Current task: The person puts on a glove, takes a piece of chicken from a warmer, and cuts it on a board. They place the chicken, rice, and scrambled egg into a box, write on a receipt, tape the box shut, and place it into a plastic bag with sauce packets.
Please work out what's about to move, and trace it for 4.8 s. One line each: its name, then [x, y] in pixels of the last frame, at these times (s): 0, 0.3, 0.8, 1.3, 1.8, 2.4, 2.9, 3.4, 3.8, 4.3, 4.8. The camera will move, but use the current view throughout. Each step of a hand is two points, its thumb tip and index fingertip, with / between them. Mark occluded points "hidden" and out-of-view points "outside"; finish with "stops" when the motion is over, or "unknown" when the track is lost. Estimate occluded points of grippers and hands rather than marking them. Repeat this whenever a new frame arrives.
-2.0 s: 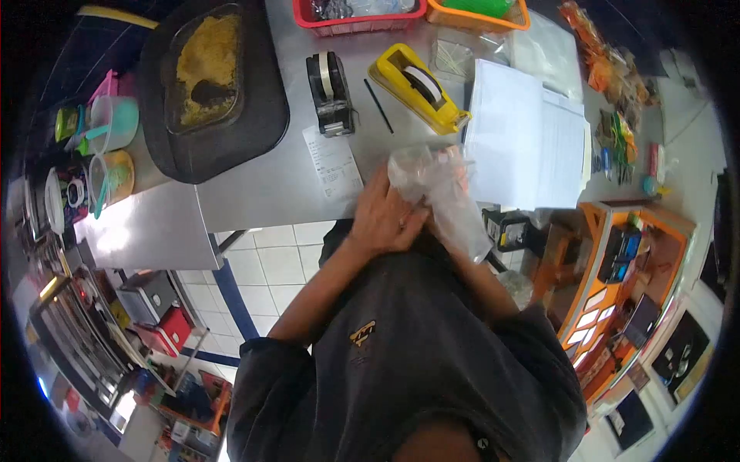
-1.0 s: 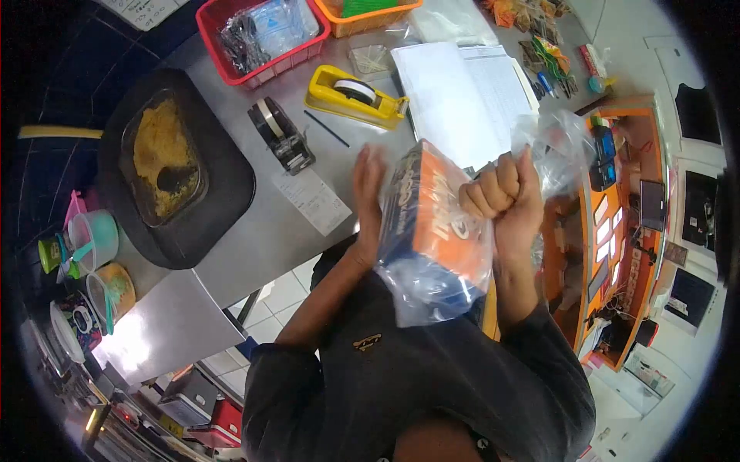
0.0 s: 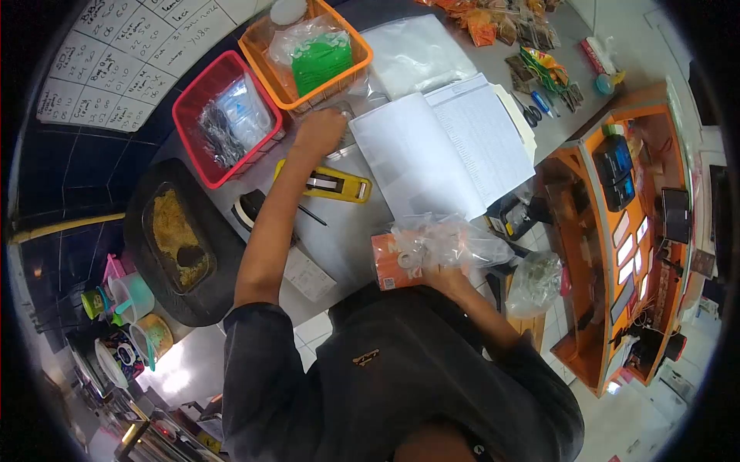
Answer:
orange and blue food box in a clear plastic bag: [414, 255] [404, 257] [372, 263] [376, 263] [366, 251] [359, 248] [364, 253] [365, 251] [366, 247] [362, 247] [359, 250]
thin twist tie: hidden hidden [318, 231] [341, 264] [355, 261] [368, 266] [372, 265] [373, 266] [376, 267] [377, 272] [375, 276]
left hand: [335, 122]/[335, 123] [327, 132]/[328, 129] [319, 231]/[322, 230] [343, 263]/[336, 263] [358, 271]/[356, 268] [364, 275]/[359, 274] [367, 271]/[363, 268] [368, 274]/[366, 272] [371, 273]/[369, 270] [369, 278]/[367, 275] [367, 283]/[370, 278]
right hand: [418, 244]/[414, 220] [402, 250]/[399, 231] [368, 256]/[366, 238] [368, 254]/[365, 238] [354, 249]/[352, 234] [375, 262]/[377, 258] [382, 263]/[377, 256] [382, 265]/[377, 258] [381, 266]/[382, 264] [382, 273]/[384, 264] [380, 277]/[382, 272]

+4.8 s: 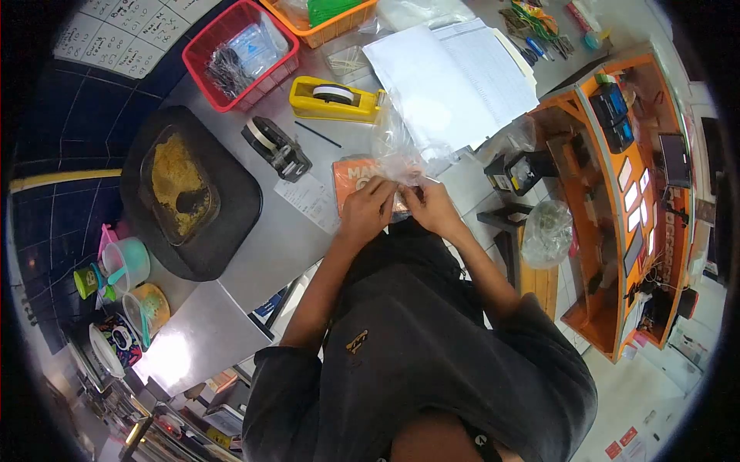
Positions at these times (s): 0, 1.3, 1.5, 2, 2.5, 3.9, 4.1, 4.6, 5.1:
orange and blue food box in a clear plastic bag: [375, 176] [384, 175] [383, 172] [334, 202] [309, 211] stops
white paper receipt: [308, 201] [308, 201] [310, 202] [257, 253] [346, 221] [376, 176] stops
yellow tape dispenser: [335, 100] [335, 100] [335, 100] [335, 100] [335, 106] [330, 124] stops
left hand: [391, 190]/[394, 183] [297, 211]/[293, 212] [300, 202]/[303, 209] [251, 262]/[254, 257] [354, 230]/[338, 214] [378, 164]/[371, 157] [380, 168]/[376, 158] [377, 168]/[376, 156] [386, 165]/[377, 161]
right hand: [404, 186]/[405, 183] [372, 197]/[384, 171] [381, 163]/[405, 119] [332, 204]/[325, 164] [372, 123]/[372, 99] [361, 142]/[364, 139] [407, 166]/[408, 169] [417, 184]/[421, 188] [425, 179]/[426, 178]

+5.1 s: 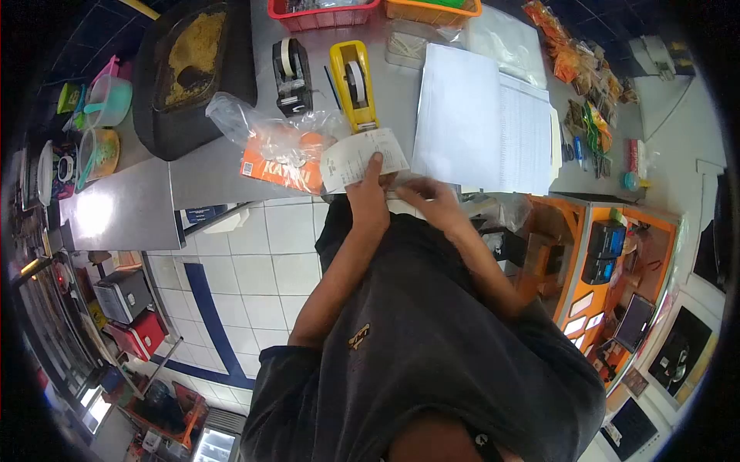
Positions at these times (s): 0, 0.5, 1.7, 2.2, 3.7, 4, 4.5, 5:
orange and blue food box in a clear plastic bag: [284, 154] [284, 154] [290, 137] [290, 143] [287, 158] [306, 165] [476, 272] [593, 220]
white paper receipt: [363, 159] [362, 181] [291, 175] [303, 170] [295, 188] [293, 199] [447, 289] [580, 215]
left hand: [375, 151]/[370, 144] [377, 177]/[372, 173] [296, 183]/[300, 180] [292, 184]/[288, 173] [273, 189]/[270, 182] [283, 199]/[285, 185] [461, 281]/[468, 270] [598, 211]/[595, 205]
right hand: [402, 188]/[404, 188] [368, 132]/[369, 134] [317, 133]/[319, 124] [316, 136]/[314, 119] [314, 161]/[313, 146] [326, 193]/[330, 183] [484, 332]/[489, 324] outside

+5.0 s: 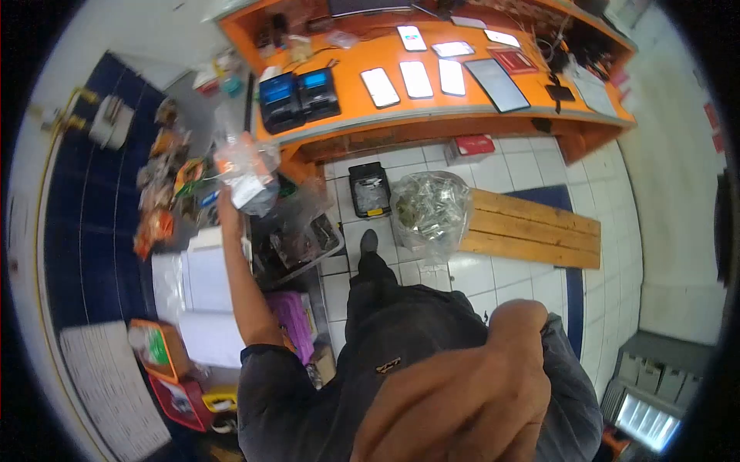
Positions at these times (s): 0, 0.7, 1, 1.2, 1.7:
orange and blue food box in a clear plastic bag: [247, 167] [242, 132] [247, 117] [247, 117] hidden
white paper receipt: [249, 191] [227, 138] [232, 140] [232, 140] hidden
left hand: [227, 185]/[231, 177] [224, 137]/[227, 138] [257, 142]/[252, 143] [399, 218]/[386, 234] [407, 224]/[408, 225]
right hand: outside [404, 180]/[398, 172] [444, 206]/[443, 189] [432, 217]/[427, 204] [458, 167]/[456, 171]

